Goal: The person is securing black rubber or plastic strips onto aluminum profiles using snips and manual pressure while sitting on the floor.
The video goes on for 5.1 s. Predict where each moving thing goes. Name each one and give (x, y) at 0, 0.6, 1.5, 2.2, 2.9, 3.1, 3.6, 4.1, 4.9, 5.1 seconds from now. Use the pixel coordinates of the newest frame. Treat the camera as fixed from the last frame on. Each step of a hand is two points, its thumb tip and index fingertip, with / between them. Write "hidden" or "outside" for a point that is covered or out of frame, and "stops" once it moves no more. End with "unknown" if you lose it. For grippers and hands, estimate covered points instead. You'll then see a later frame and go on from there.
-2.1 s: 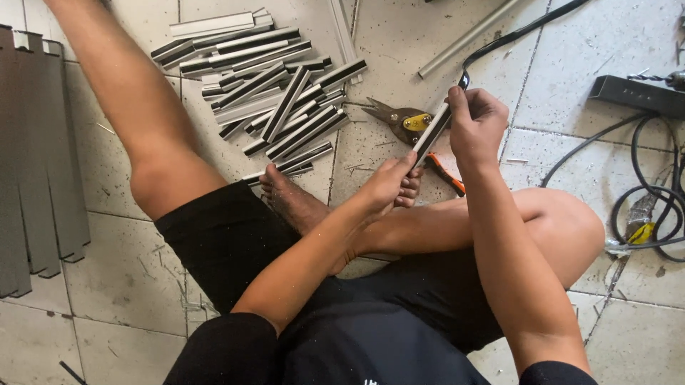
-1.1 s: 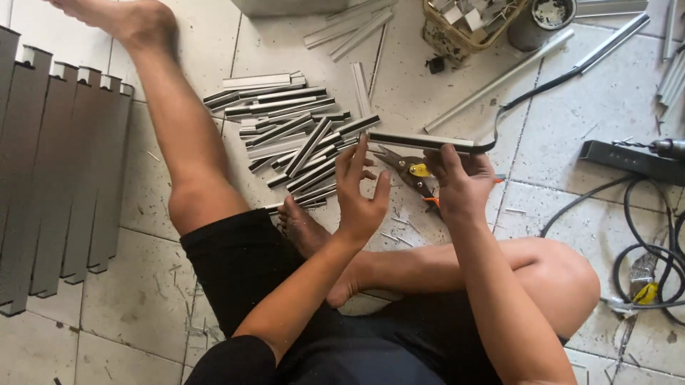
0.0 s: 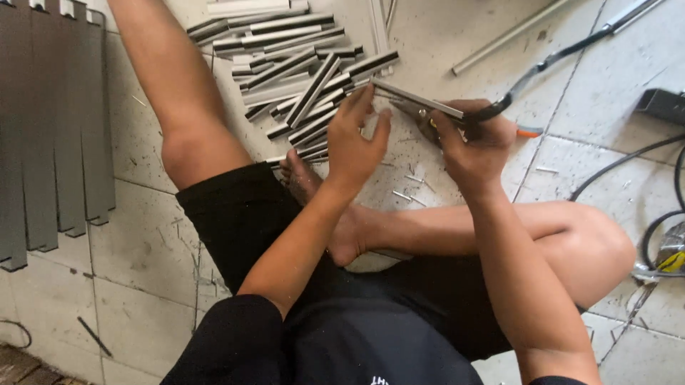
short aluminum profile: (417, 98) (421, 96) (407, 99) (417, 100) (395, 120) (359, 131) (353, 125) (349, 126) stops
long black rubber strip: (516, 88) (505, 87) (486, 90) (487, 95) (504, 104) (489, 132) (474, 137) (464, 133) (459, 132) (458, 133)
left hand: (386, 111)/(372, 83) (378, 110)/(363, 83) (370, 97)/(356, 76) (355, 87)/(355, 88) (325, 105)/(360, 100) (284, 110)/(330, 114) (271, 110)/(317, 118) (265, 121)/(312, 119) (259, 123)/(304, 126) (259, 122)/(303, 127)
right hand: (434, 119)/(443, 114) (447, 114)/(451, 104) (426, 117)/(434, 121) (436, 112)/(421, 106) (415, 133)/(410, 139) (433, 161)/(452, 156) (413, 156)/(407, 134) (415, 146)/(413, 125) (420, 156)/(429, 141) (421, 156)/(430, 144)

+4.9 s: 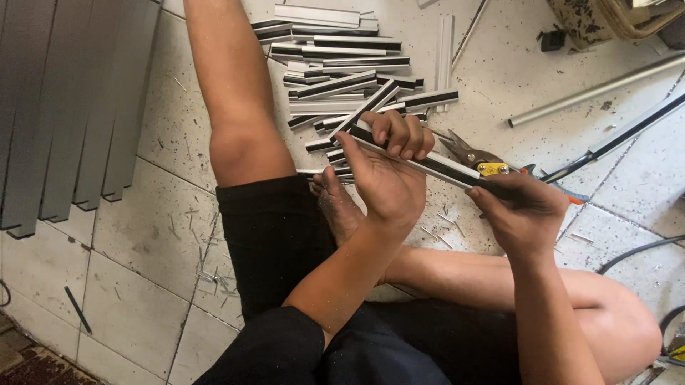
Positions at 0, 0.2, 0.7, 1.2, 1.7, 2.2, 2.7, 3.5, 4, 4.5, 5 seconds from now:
tin snips with orange handles: (495, 170) (495, 170) (495, 170) (495, 170) (495, 170) (495, 170) (495, 170) (597, 240) (659, 241) (519, 189) (511, 191)
short aluminum profile: (415, 156) (416, 157) (416, 157) (420, 163) (417, 166) (397, 136) (369, 149) (414, 175) (429, 142) (435, 148) (434, 148)
long black rubber strip: (533, 185) (532, 185) (532, 187) (536, 182) (535, 183) (545, 180) (510, 193) (531, 223) (505, 116) (523, 121) (531, 124)
left hand: (332, 130)/(380, 144) (333, 129)/(380, 144) (334, 127)/(379, 146) (350, 125)/(380, 153) (354, 129)/(374, 156) (328, 111)/(354, 133) (307, 115)/(327, 114) (430, 182)/(429, 170) (433, 147)/(444, 134) (447, 146)/(443, 152) (449, 142)/(444, 156)
right hand: (471, 196)/(485, 184) (473, 196)/(485, 187) (476, 196)/(495, 195) (481, 208)/(482, 193) (474, 191)/(472, 201) (492, 173)/(499, 159) (490, 226)/(560, 161) (662, 244)/(661, 190) (681, 304)/outside (523, 226)/(550, 184) (504, 228)/(534, 189)

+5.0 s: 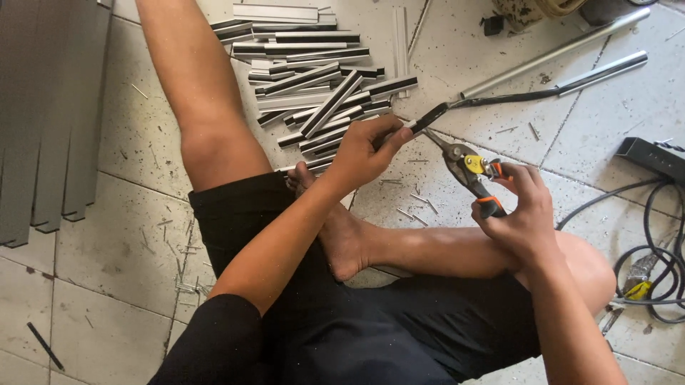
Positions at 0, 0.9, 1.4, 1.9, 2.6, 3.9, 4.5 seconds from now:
short aluminum profile: (396, 135) (399, 141) (400, 145) (402, 143) (391, 128) (422, 130) (372, 174)
short aluminum profile: (601, 73) (601, 73) (601, 73) (601, 73) (601, 73) (601, 73) (573, 88)
long black rubber strip: (482, 102) (485, 103) (484, 102) (483, 106) (491, 109) (534, 107) (508, 237)
left hand: (409, 127)/(406, 142) (410, 132)/(406, 145) (412, 135)/(405, 150) (414, 135)/(408, 151) (406, 124)/(424, 110) (452, 124)/(441, 118) (457, 273)/(464, 261)
right hand: (471, 205)/(493, 165) (480, 199)/(499, 176) (482, 199)/(499, 177) (469, 195)/(496, 176) (487, 198)/(508, 170) (515, 172)/(550, 149) (594, 149)/(586, 150)

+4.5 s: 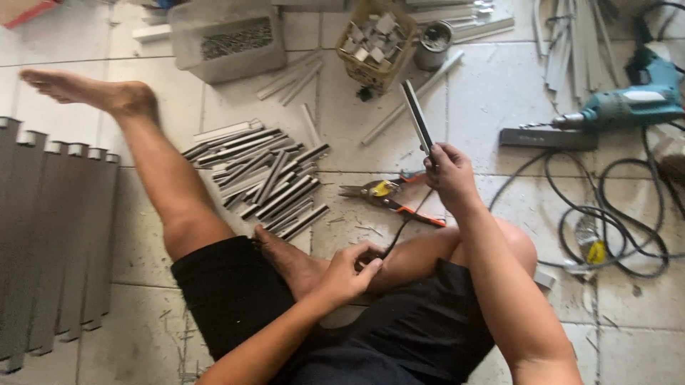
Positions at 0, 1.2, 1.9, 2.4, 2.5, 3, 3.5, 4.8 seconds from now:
tin snips with orange handles: (390, 190) (390, 190) (388, 185) (366, 194) (360, 194) (357, 188) (355, 192) (360, 194)
short aluminum profile: (418, 118) (352, 241) (309, 212) (305, 184) (306, 186) (309, 185) (313, 188) (316, 191)
long black rubber strip: (407, 222) (358, 244) (295, 154) (324, 149) (324, 150) (317, 150) (317, 154) (308, 153)
left hand: (380, 263)/(384, 252) (324, 225)/(307, 198) (288, 184)/(306, 185) (291, 174)/(298, 174) (291, 174)/(299, 176) (290, 173)/(301, 180) (292, 175)/(304, 185) (299, 181)/(306, 190)
right hand: (435, 145)/(431, 148) (378, 225)/(372, 220) (414, 217)/(414, 158) (385, 222)/(382, 194) (377, 220)/(373, 190) (376, 216)/(370, 187) (374, 217)/(367, 189) (373, 217)/(381, 200)

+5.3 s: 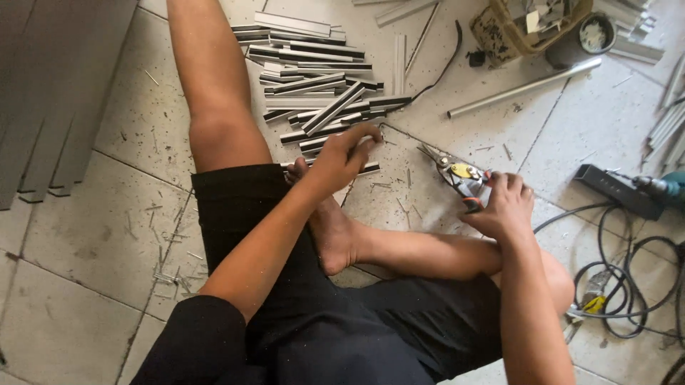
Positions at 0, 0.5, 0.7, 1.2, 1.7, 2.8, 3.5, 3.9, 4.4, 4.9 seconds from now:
short aluminum profile: (367, 138) (331, 87) (357, 93) hidden hidden hidden hidden hidden hidden hidden
short aluminum profile: (399, 66) (399, 66) (399, 66) (399, 66) (399, 66) (405, 88) (417, 140) (399, 149) stops
long black rubber strip: (441, 75) (441, 75) (441, 75) (461, 78) (567, 172) (534, 172) (486, 240) (454, 228) (448, 224) (447, 221)
pile of short aluminum profiles with black strips: (319, 83) (319, 83) (322, 85) (328, 85) (306, 72) (299, 75) stops
left hand: (368, 142)/(381, 135) (337, 95)/(339, 88) (373, 133)/(370, 86) (361, 160)/(360, 86) (351, 130)/(370, 64) (409, 81)/(414, 51) (374, 97)/(359, 97) (367, 117)/(354, 119) stops
right hand: (463, 211)/(493, 181) (466, 214)/(505, 168) (459, 199)/(493, 147) (437, 112)/(439, 110) (572, 162)/(565, 152) (527, 150)/(521, 139) (448, 176)/(447, 166) (435, 172)/(434, 167) stops

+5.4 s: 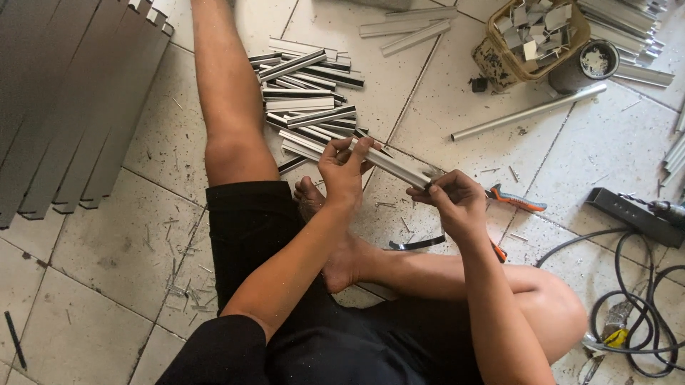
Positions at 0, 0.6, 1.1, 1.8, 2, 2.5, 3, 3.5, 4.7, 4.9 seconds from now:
short aluminum profile: (393, 166) (391, 168) (390, 167) (387, 168) (386, 167) (387, 170) (374, 172) (377, 177) (372, 184) (373, 192)
long black rubber strip: (447, 231) (445, 236) (435, 223) (428, 218) (428, 214) (420, 199) (394, 192) (385, 186) (353, 158) (341, 161)
left hand: (366, 137)/(355, 140) (367, 136)/(357, 138) (366, 136)/(357, 137) (366, 135)/(358, 137) (364, 135)/(355, 137) (364, 135)/(356, 137) (350, 135)/(358, 147) (348, 137)/(369, 156) (318, 115)/(353, 123) (265, 97)/(286, 103)
right hand: (432, 185)/(433, 188) (424, 191)/(425, 191) (423, 192)/(419, 202) (422, 196)/(417, 213) (422, 200)/(418, 213) (419, 200)/(417, 210) (409, 206)/(407, 220) (405, 202)/(406, 221) (397, 196)/(393, 208) (398, 204)/(396, 219)

